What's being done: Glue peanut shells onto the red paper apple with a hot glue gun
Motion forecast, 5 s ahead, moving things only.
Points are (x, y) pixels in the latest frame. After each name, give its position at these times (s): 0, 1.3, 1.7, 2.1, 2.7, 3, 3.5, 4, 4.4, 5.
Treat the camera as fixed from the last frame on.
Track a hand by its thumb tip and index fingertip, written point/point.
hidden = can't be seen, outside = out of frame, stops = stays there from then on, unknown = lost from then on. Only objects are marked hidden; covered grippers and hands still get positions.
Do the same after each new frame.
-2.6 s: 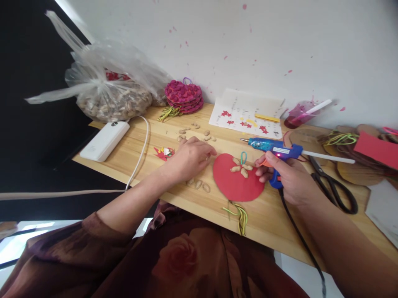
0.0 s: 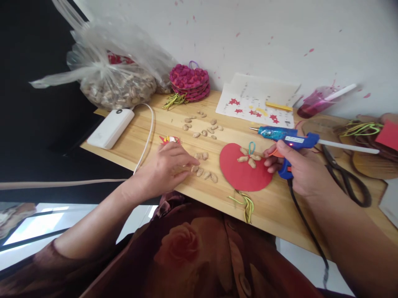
blue hot glue gun: (287, 137) (287, 138) (286, 138) (288, 139) (289, 138) (289, 139) (294, 138) (300, 143) (314, 153) (311, 161)
peanut shell: (200, 172) (200, 172) (200, 172) (200, 172) (197, 170) (198, 171) (198, 171) (200, 168) (224, 147) (252, 141)
left hand: (192, 168)/(198, 165) (200, 157)/(207, 153) (195, 166)/(198, 162) (192, 164)/(198, 160) (195, 167)/(201, 168) (196, 166)/(199, 165) (197, 168)/(196, 171) (196, 166)/(196, 167) (217, 153)/(211, 153) (235, 146)/(227, 148)
right hand: (276, 141)/(269, 152) (276, 141)/(270, 152) (275, 142)/(269, 152) (277, 142)/(269, 152) (277, 141)/(270, 152) (278, 142)/(270, 152) (281, 141)/(274, 152) (285, 148)/(274, 157) (298, 163)/(282, 169) (293, 171)/(280, 183)

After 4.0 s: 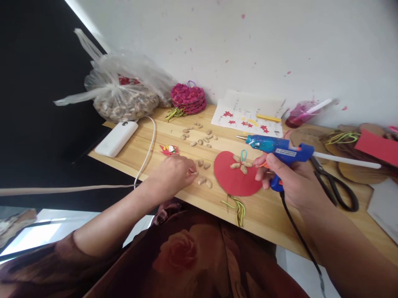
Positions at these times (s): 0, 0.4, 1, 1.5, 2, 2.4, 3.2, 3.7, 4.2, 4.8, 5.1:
blue hot glue gun: (278, 150) (286, 158) (285, 165) (282, 166) (280, 165) (280, 165) (284, 161) (276, 173) (273, 173) (272, 173) (273, 165)
peanut shell: (193, 173) (208, 154) (224, 149) (226, 150) (226, 149) (226, 148) (224, 144) (226, 143) (225, 144) (224, 143) (224, 141)
left hand: (191, 172)/(192, 173) (207, 159)/(204, 159) (221, 153)/(216, 155) (223, 153)/(220, 154) (223, 152)/(220, 154) (222, 151)/(219, 155) (219, 148)/(216, 156) (222, 146)/(216, 155) stops
right hand: (266, 154)/(259, 162) (274, 167)/(263, 172) (270, 174)/(263, 185) (266, 175)/(263, 190) (264, 174)/(263, 188) (264, 174)/(263, 187) (266, 170)/(261, 178) (259, 183)/(259, 189) (257, 183)/(257, 186) (256, 183)/(257, 185) (258, 171)/(258, 177)

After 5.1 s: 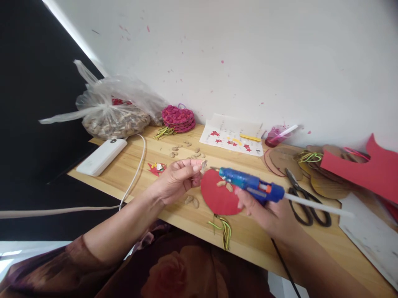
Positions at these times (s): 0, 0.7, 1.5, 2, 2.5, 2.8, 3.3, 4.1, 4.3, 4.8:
blue hot glue gun: (251, 185) (258, 167) (254, 167) stops
peanut shell: (203, 166) (224, 185) (222, 189) stops
left hand: (204, 166)/(199, 173) (218, 190)/(218, 190) (218, 188)/(215, 189) (218, 188)/(215, 189) (216, 186)/(219, 187) (220, 186)/(222, 187) (220, 186)/(221, 189) (208, 187)/(222, 185) (204, 193)/(223, 187) (208, 196)/(221, 188)
right hand: (239, 191)/(240, 197) (248, 166)/(244, 178) (245, 166)/(240, 179) (245, 167)/(240, 180) stops

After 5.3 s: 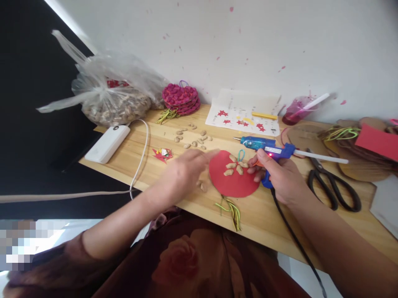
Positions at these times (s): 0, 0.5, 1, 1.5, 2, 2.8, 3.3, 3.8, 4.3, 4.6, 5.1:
blue hot glue gun: (268, 148) (269, 149) (269, 148) (278, 145) (305, 144) (303, 152) stops
peanut shell: (196, 166) (196, 166) (196, 165) (197, 163) (230, 124) (248, 128) stops
left hand: (201, 166)/(216, 155) (197, 165)/(198, 168) (193, 161)/(195, 164) (195, 161)/(195, 165) (231, 128)/(223, 131) (247, 129)/(244, 130) stops
right hand: (256, 150)/(253, 162) (257, 150)/(253, 163) (257, 150)/(254, 163) (265, 147)/(259, 159) (290, 148)/(274, 159) (280, 158)/(271, 167) (280, 159)/(270, 168) (280, 160)/(270, 168) stops

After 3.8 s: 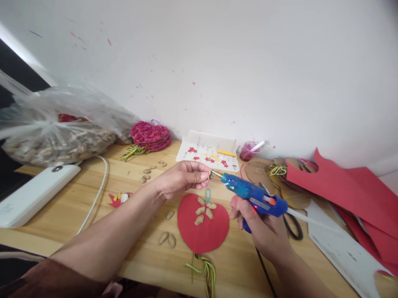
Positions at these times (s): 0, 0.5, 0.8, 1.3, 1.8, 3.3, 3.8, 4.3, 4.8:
right hand: (239, 202)/(233, 209) (239, 202)/(234, 208) (239, 202)/(234, 208) (238, 201)/(233, 206) (235, 206)/(233, 212) (234, 205)/(233, 211) (235, 206)/(234, 213) (234, 205)/(236, 214) (234, 194)/(232, 200)

